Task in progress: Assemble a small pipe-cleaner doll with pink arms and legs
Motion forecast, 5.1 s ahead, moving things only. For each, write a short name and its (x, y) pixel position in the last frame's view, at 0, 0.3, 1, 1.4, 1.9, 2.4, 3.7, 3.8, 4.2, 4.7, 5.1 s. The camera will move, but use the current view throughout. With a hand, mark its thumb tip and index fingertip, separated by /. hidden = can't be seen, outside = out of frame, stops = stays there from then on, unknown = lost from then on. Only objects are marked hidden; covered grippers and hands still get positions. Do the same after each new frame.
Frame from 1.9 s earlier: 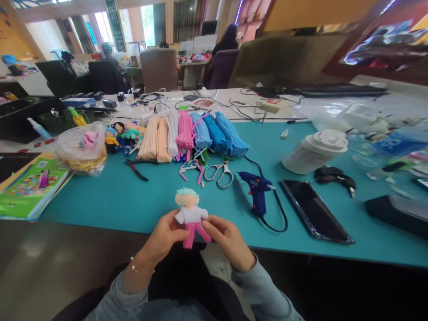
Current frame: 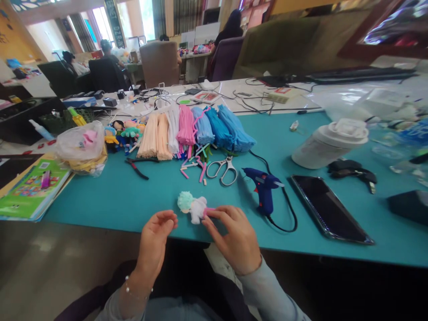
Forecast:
left hand: (174, 218)/(170, 213) (194, 237)/(188, 224) (204, 242)/(193, 229) (204, 242)/(194, 228) (203, 240)/(193, 223) (170, 236)/(175, 217) (151, 243)/(150, 239) (153, 244)/(152, 240) (159, 245)/(165, 243) (154, 227)/(182, 231) (169, 239)/(187, 231)
right hand: (206, 216)/(205, 215) (204, 227)/(212, 242) (201, 241)/(204, 249) (203, 245)/(207, 254) (208, 245)/(204, 245) (229, 254)/(227, 266) (198, 287)/(196, 291) (195, 293)/(191, 294) (236, 262)/(235, 258) (268, 271)/(265, 283) (269, 265)/(222, 260)

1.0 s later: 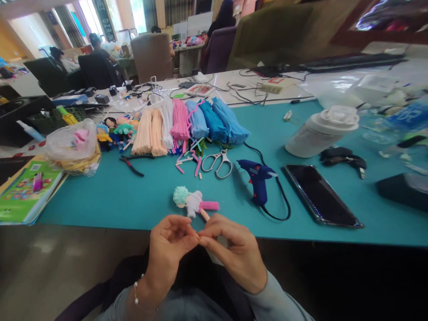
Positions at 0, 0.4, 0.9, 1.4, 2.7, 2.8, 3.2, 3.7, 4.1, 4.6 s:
left hand: (199, 235)/(189, 223) (199, 235)/(189, 222) (198, 233)/(188, 217) (164, 231)/(170, 212) (148, 239)/(147, 235) (150, 240)/(149, 236) (156, 241)/(162, 238) (150, 223)/(178, 225) (165, 234)/(183, 225) (192, 250)/(186, 229)
right hand: (196, 234)/(200, 242) (198, 238)/(203, 246) (203, 238)/(198, 238) (224, 245)/(222, 257) (198, 278)/(196, 282) (194, 284)/(191, 285) (233, 252)/(233, 248) (264, 258)/(262, 270) (264, 253)/(219, 251) (204, 250)/(202, 268)

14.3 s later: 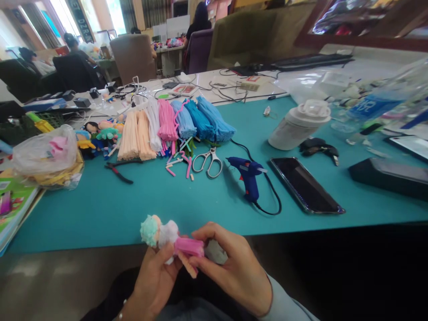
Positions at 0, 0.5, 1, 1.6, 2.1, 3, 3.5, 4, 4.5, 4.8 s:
pipe-cleaner doll with mint hair: (171, 239) (168, 236) (167, 235) (166, 221) (174, 226) (179, 230) (171, 216) (176, 219) (177, 223) (186, 216)
left hand: (173, 238)/(165, 215) (173, 236)/(161, 215) (173, 235)/(163, 216) (166, 219)/(165, 206) (174, 223)/(177, 214) (180, 229)/(184, 218) (171, 216)/(169, 202) (174, 220)/(177, 208) (172, 225)/(178, 214) (168, 241)/(178, 221)
right hand: (189, 250)/(189, 242) (190, 246)/(191, 234) (198, 235)/(198, 247) unknown

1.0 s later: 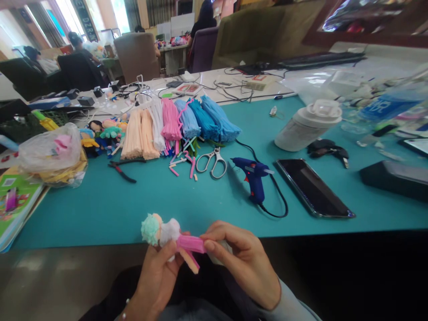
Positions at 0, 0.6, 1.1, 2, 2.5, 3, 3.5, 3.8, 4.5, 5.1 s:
pipe-cleaner doll with mint hair: (171, 236) (168, 221) (178, 226) (183, 231) (174, 216) (179, 221) (180, 227) (191, 219) (181, 204) (174, 200)
left hand: (177, 236)/(166, 216) (170, 219)/(168, 206) (178, 224)/(180, 214) (183, 230)/(188, 219) (174, 217)/(173, 202) (178, 221)/(180, 208) (176, 226)/(181, 214) (172, 242)/(182, 222) (174, 220)/(184, 203) (176, 208)/(180, 199)

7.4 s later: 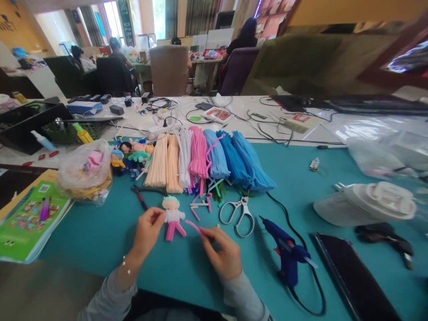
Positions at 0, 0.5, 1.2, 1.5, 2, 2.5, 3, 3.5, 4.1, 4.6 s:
pipe-cleaner doll with mint hair: (173, 218) (173, 218) (173, 218) (173, 218) (173, 218) (173, 217) (173, 216) (179, 233) (183, 234) (185, 235)
short pink pipe-cleaner piece: (195, 226) (185, 237) (186, 244) (186, 248) (190, 250) (198, 240) (198, 240) (203, 247) (199, 252) (200, 254)
left hand: (168, 213)/(167, 217) (187, 231)/(184, 237) (186, 233)/(183, 238) (180, 229)/(178, 236) (179, 228)/(176, 237) (170, 223)/(169, 216) (174, 220)/(165, 203) (182, 238)/(175, 222) (188, 241)/(180, 220) (191, 249)/(183, 221)
right hand: (204, 233)/(197, 230) (191, 248)/(185, 245) (191, 250)/(186, 253) (191, 255)/(189, 256) (202, 250)/(193, 247) (199, 242)/(198, 250) (201, 243)/(199, 249) (206, 250)/(204, 257) (206, 255)/(204, 264) (206, 256)/(205, 266)

